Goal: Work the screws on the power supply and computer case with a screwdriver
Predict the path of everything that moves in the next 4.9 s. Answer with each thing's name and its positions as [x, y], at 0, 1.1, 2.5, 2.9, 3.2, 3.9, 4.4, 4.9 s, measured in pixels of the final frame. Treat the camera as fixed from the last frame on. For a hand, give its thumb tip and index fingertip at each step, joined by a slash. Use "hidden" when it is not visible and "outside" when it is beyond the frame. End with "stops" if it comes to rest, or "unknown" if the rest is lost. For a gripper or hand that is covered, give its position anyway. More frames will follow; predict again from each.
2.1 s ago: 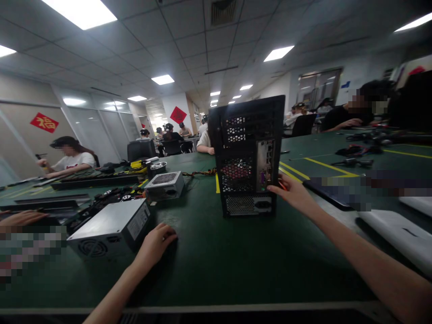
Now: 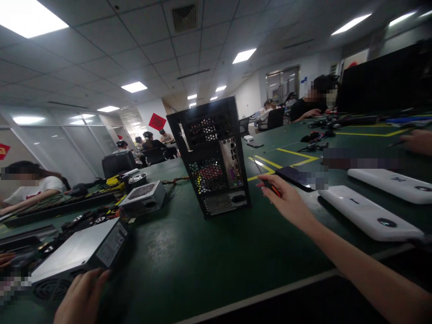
orange and black screwdriver: [269, 184] [242, 185] [260, 205] [259, 211] [257, 198] [248, 186] [257, 187] [249, 224]
right hand: [263, 188]/[258, 177] [240, 189]/[236, 184] [262, 212]/[258, 201] [262, 219]/[258, 208] [257, 205]/[253, 195] [243, 189]/[245, 189] [257, 194]/[256, 183] [251, 230]/[246, 219]

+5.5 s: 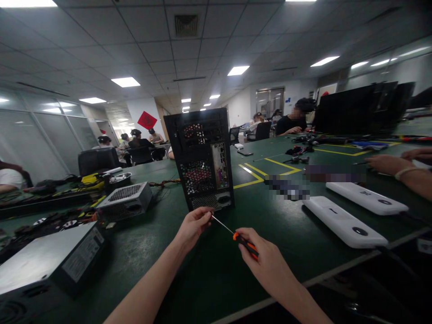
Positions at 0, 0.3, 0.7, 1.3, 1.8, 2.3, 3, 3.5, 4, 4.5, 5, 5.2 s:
orange and black screwdriver: [239, 238] [240, 236] [239, 237] [239, 237] [237, 239] [238, 236] [237, 219] stops
left hand: [212, 214]/[213, 210] [212, 214]/[211, 208] [212, 215]/[211, 208] [212, 215]/[210, 207] [214, 218]/[212, 212] [216, 220]/[213, 213] [217, 214]/[216, 210] [222, 209]/[225, 207] stops
right hand: [244, 246]/[236, 235] [244, 244]/[237, 233] [245, 245]/[235, 235] [246, 245]/[237, 234] [247, 249]/[234, 236] [246, 243]/[235, 235] [243, 224]/[234, 218] stops

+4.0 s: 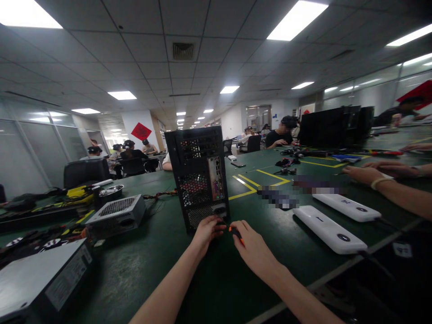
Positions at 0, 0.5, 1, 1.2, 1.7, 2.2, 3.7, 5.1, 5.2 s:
right hand: [237, 236]/[230, 229] [236, 235]/[231, 231] [237, 235]/[230, 230] [239, 237]/[230, 229] [237, 235]/[230, 232] [235, 235]/[230, 228] [233, 243]/[226, 238] [230, 243]/[223, 241] [230, 242]/[223, 242]

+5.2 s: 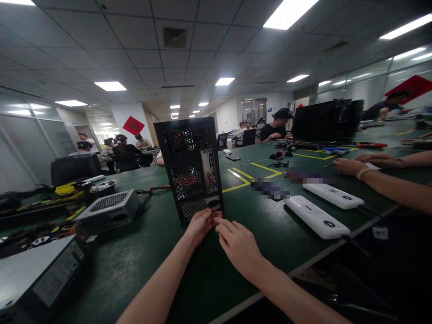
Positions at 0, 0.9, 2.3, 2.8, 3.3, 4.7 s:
right hand: [223, 232]/[216, 232] [222, 232]/[216, 228] [224, 230]/[219, 227] [224, 230]/[222, 225] [226, 234]/[217, 230] [226, 229]/[219, 227]

